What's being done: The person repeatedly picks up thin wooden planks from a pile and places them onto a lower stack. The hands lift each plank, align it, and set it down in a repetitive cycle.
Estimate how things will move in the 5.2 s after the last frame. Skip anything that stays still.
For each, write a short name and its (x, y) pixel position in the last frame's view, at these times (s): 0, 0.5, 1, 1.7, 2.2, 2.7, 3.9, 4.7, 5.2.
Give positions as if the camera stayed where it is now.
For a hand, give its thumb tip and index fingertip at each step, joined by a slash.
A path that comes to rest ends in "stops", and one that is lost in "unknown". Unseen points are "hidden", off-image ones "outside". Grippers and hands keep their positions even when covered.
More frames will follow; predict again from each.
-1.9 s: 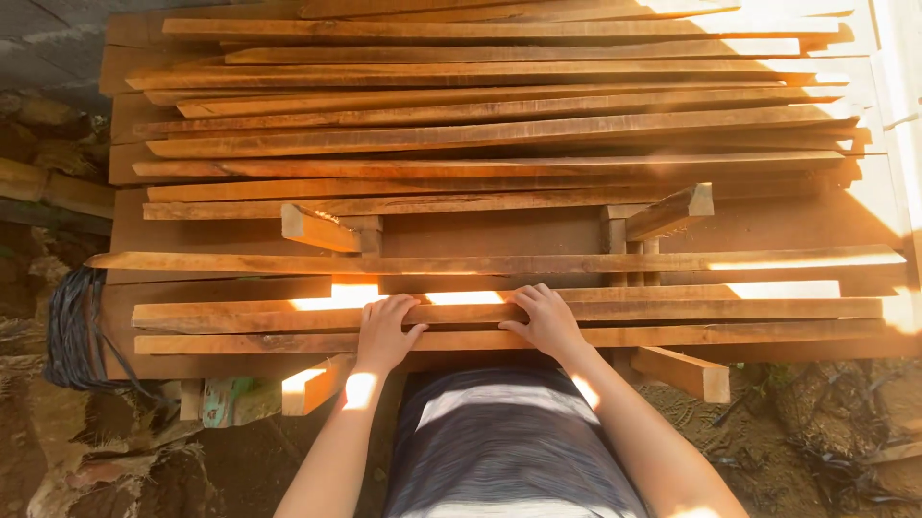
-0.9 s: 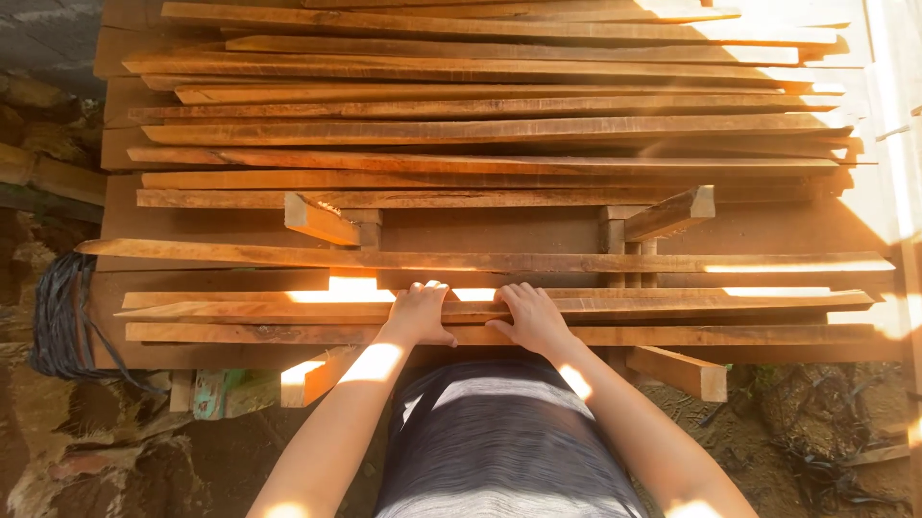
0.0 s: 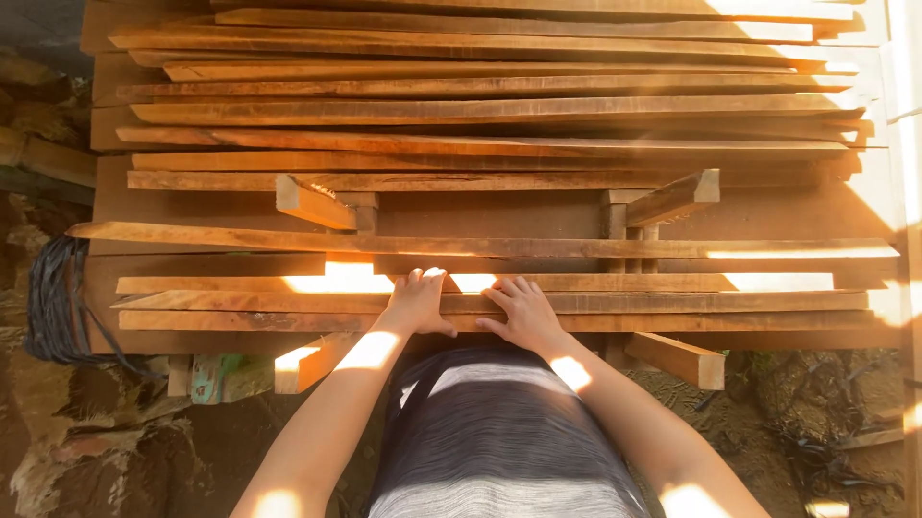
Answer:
long wooden plank with pointed tip: (484, 248) (484, 248) (465, 252) (481, 284) (487, 281) (488, 284) (488, 283) (483, 291) (483, 291)
light speckled wooden plank: (473, 181) (473, 181) (473, 181) (473, 181) (473, 181) (473, 181) (473, 181) (473, 181) (451, 158)
left hand: (451, 335)/(443, 275) (455, 342)/(446, 272) (450, 338)/(443, 270) (465, 323)/(444, 279) (450, 335)/(440, 275) (449, 339)/(440, 275) (462, 323)/(446, 275) (430, 184)/(414, 209) (394, 150)/(384, 165)
right hand: (478, 325)/(486, 295) (479, 299)/(489, 266) (493, 274)/(494, 250) (488, 297)/(493, 275) (477, 309)/(494, 273) (481, 341)/(489, 278) (480, 342)/(493, 276) (528, 184)/(534, 203) (563, 156)/(563, 171)

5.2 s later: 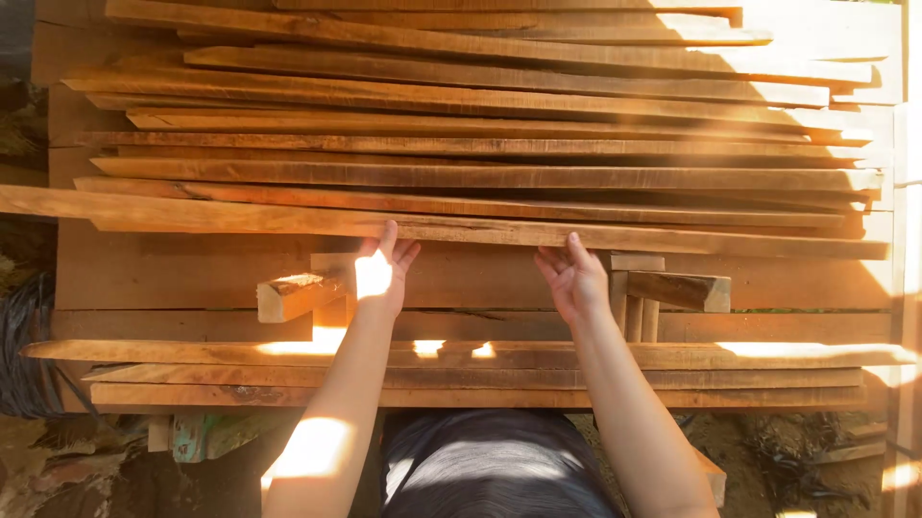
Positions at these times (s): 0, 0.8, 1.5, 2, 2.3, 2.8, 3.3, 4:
light speckled wooden plank: (454, 229) (503, 384) (502, 390) (485, 416) (478, 419) (495, 425) (499, 421) (482, 434)
left hand: (392, 224)/(380, 229) (407, 383)/(405, 380) (448, 408)/(430, 370) (429, 431)/(428, 402) (432, 433)/(426, 404) (493, 439)/(465, 376) (502, 422)/(466, 377) (490, 419)/(464, 365)
right hand: (575, 236)/(574, 247) (584, 391)/(581, 386) (532, 407)/(546, 380) (531, 435)/(533, 410) (529, 438)/(533, 414) (525, 438)/(534, 416) (522, 443)/(525, 409) (503, 457)/(516, 428)

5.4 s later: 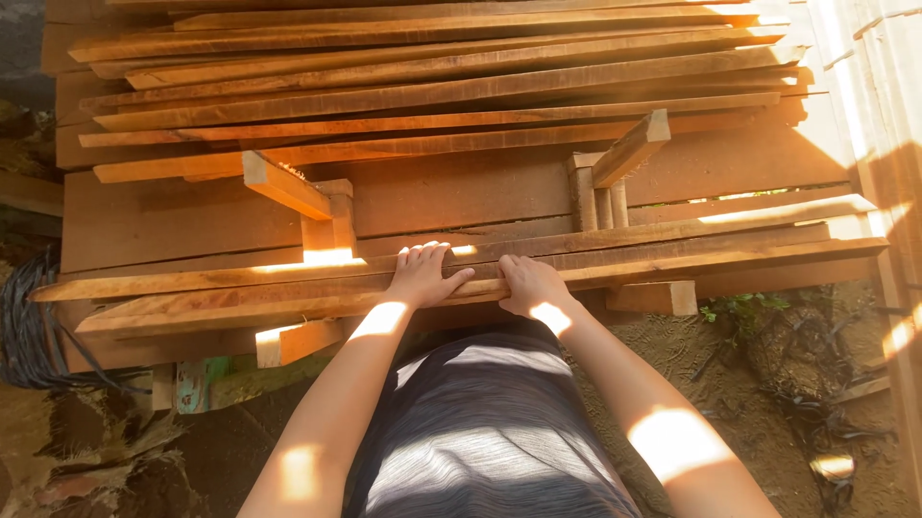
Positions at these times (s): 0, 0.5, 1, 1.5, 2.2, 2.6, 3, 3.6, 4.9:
reddish wooden plank with dark knot: (438, 121) (438, 121) (438, 121) (438, 121) (438, 121) (441, 119) (434, 148) (456, 188) (469, 272)
left hand: (472, 268)/(445, 245) (469, 269)/(444, 246) (473, 306)/(451, 255) (463, 307)/(452, 289) (459, 194)/(452, 189) (387, 133)/(377, 114) (377, 163)/(373, 142) (369, 219)/(371, 180) (439, 303)/(414, 254)
right hand: (505, 306)/(508, 276) (487, 305)/(490, 278) (480, 268)/(490, 245) (459, 251)/(483, 254) (472, 156)/(476, 141) (484, 132)/(488, 105) (491, 153)/(495, 134) (536, 191)/(534, 155) (495, 286)/(503, 257)

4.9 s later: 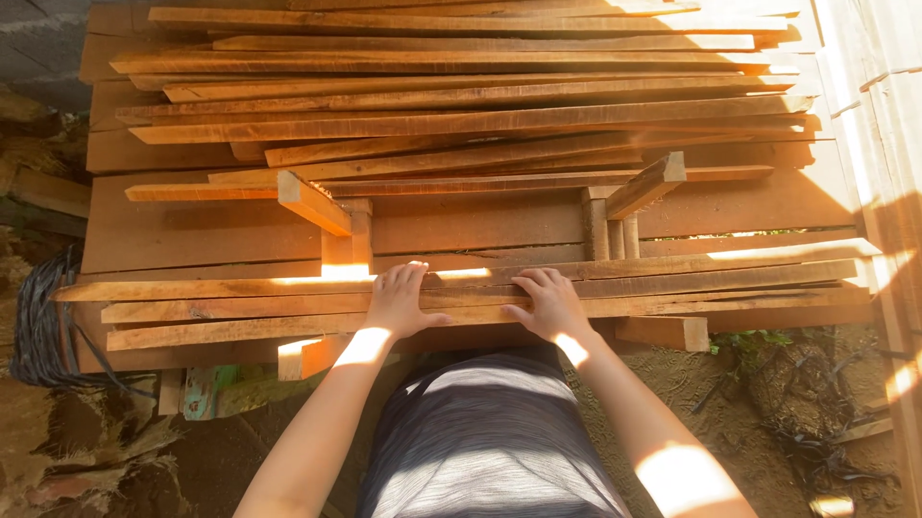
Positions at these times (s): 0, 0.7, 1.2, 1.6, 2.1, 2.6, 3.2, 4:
left hand: (447, 322)/(425, 272) (459, 323)/(430, 270) (456, 322)/(428, 272) (456, 324)/(427, 272) (454, 326)/(427, 274) (455, 326)/(428, 275) (456, 325)/(429, 273) (460, 324)/(458, 285)
right hand: (503, 309)/(512, 281) (479, 308)/(497, 283) (488, 301)/(498, 280) (473, 299)/(483, 278) (474, 308)/(483, 282) (468, 308)/(476, 291) (466, 301)/(471, 281) (466, 268)/(486, 271)

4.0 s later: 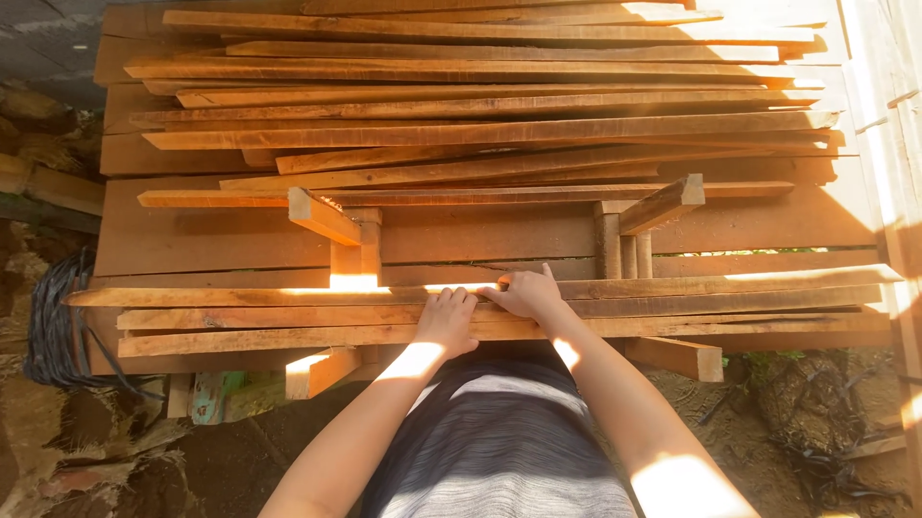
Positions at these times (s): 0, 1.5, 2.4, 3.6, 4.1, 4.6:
saw-marked wooden plank with angled end: (490, 132) (490, 132) (497, 129) (490, 295) stops
left hand: (474, 343)/(472, 303) (432, 162)/(418, 137) (398, 150)/(400, 119) (427, 320)/(411, 284) (428, 324)/(414, 291) (451, 328)/(443, 299)
right hand: (481, 288)/(501, 290) (510, 164)/(525, 131) (564, 138)/(586, 125) (523, 304)/(535, 281) (523, 302)/(533, 280) (494, 297)/(508, 280)

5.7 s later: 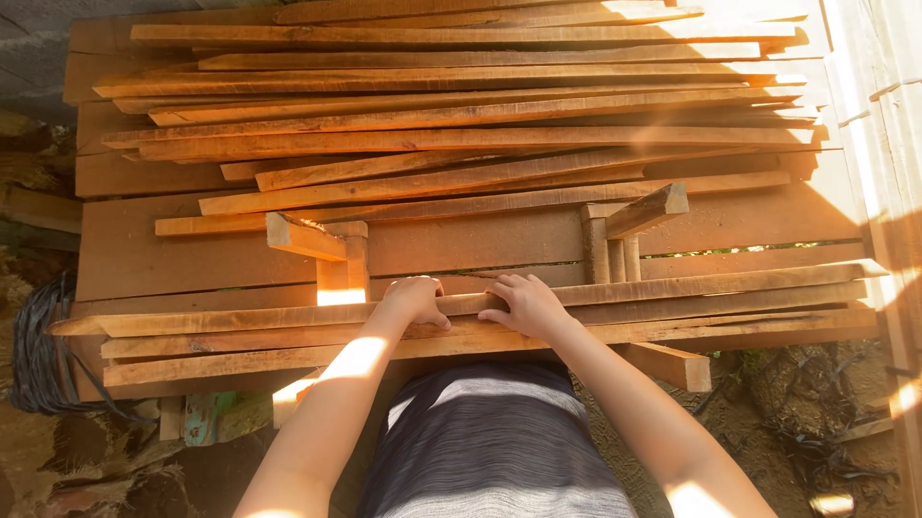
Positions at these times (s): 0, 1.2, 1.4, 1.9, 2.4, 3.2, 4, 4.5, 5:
saw-marked wooden plank with angled end: (478, 304) (480, 299) (479, 299) (487, 302) (479, 308) (481, 327) (488, 300) (489, 347) (481, 352)
left hand: (446, 329)/(438, 302) (458, 356)/(447, 290) (458, 356)/(448, 289) (460, 326)/(447, 294) (449, 331)/(443, 310) (437, 354)/(438, 314) (448, 331)/(443, 292) (449, 364)/(443, 340) (446, 367)/(435, 336)
right hand: (481, 316)/(493, 295) (466, 279)/(500, 301) (468, 279)/(499, 300) (482, 311)/(492, 293) (485, 327)/(493, 304) (499, 355)/(497, 311) (483, 324)/(487, 288) (486, 363)/(492, 335) (491, 360)/(493, 340)

